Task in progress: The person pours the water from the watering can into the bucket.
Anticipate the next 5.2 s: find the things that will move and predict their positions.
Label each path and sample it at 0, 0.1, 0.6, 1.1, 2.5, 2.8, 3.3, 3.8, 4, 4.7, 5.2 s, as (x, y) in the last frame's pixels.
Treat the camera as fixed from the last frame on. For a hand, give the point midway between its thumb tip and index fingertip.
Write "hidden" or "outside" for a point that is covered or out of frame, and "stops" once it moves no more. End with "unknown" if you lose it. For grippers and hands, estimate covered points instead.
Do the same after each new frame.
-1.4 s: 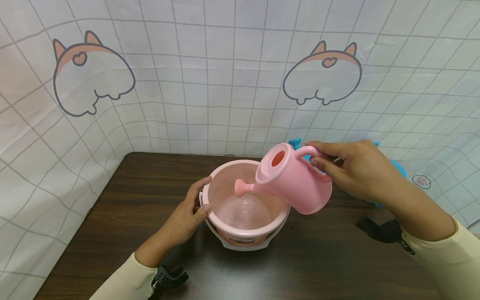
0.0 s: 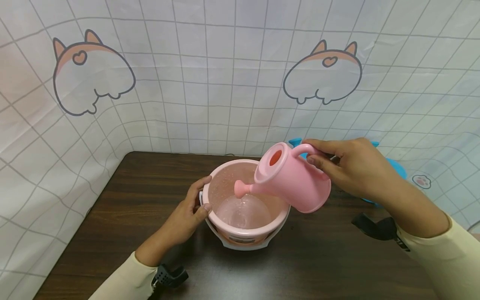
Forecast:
pink watering can: (294, 178) (294, 178) (294, 178) (293, 178) (290, 179) (290, 179) (289, 179) (287, 179) (286, 179) (284, 180) (282, 180)
right hand: (302, 154) (302, 154) (301, 154) (300, 154) (293, 153) (291, 153) (288, 154) (283, 152) (281, 152) (273, 153) (269, 153)

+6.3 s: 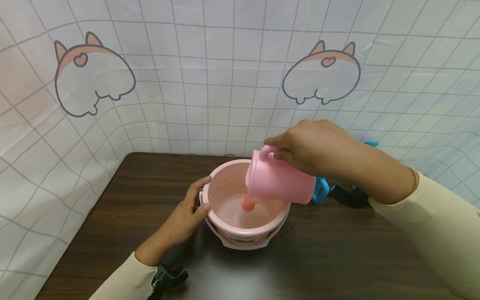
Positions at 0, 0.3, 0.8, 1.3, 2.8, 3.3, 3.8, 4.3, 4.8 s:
pink watering can: (281, 179) (286, 178) (299, 179) (308, 183) (328, 187) (341, 182) (350, 179) (360, 176) (364, 173)
right hand: (268, 151) (278, 151) (308, 155) (334, 169) (355, 190) (367, 189) (377, 188) (387, 187) (387, 184)

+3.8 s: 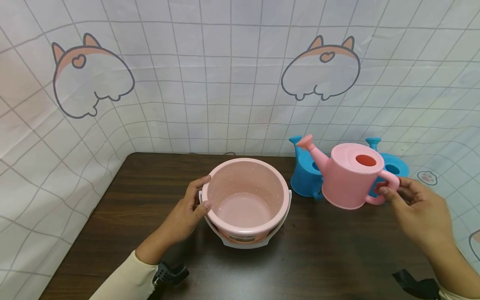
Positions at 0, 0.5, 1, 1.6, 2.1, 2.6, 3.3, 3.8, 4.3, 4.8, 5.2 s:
pink watering can: (351, 176) (361, 172) (365, 169) (362, 168) (355, 168) (349, 169) (346, 172) stops
blue watering can: (392, 167) (392, 167) (392, 167) (392, 167) (392, 167) (392, 167) (392, 167) (392, 167) (392, 167) (392, 167) (383, 171)
right hand: (378, 184) (388, 183) (388, 180) (380, 179) (371, 177) (363, 176) (357, 181) (356, 187) (384, 184) (391, 187) (388, 189)

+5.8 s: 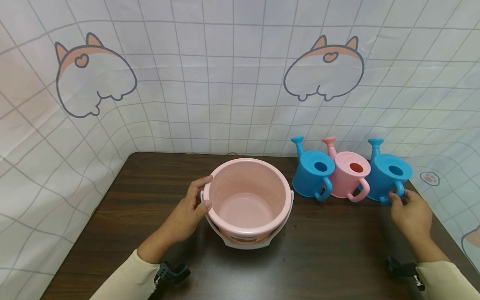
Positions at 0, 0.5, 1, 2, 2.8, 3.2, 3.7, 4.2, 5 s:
blue watering can: (388, 177) (393, 177) (403, 171) (403, 163) (389, 163) (376, 166) (360, 169) (347, 174) (327, 182)
right hand: (389, 191) (397, 192) (416, 189) (424, 176) (414, 176) (407, 176) (393, 180) (383, 182) (361, 185)

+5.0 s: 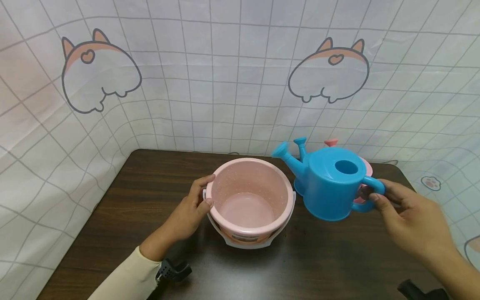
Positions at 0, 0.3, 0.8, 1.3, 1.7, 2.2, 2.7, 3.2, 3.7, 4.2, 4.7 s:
blue watering can: (333, 183) (328, 186) (320, 189) (316, 187) (313, 186) (312, 183) (310, 181) stops
right hand: (364, 188) (361, 187) (355, 187) (350, 185) (346, 178) (344, 171) (338, 165) (336, 163) stops

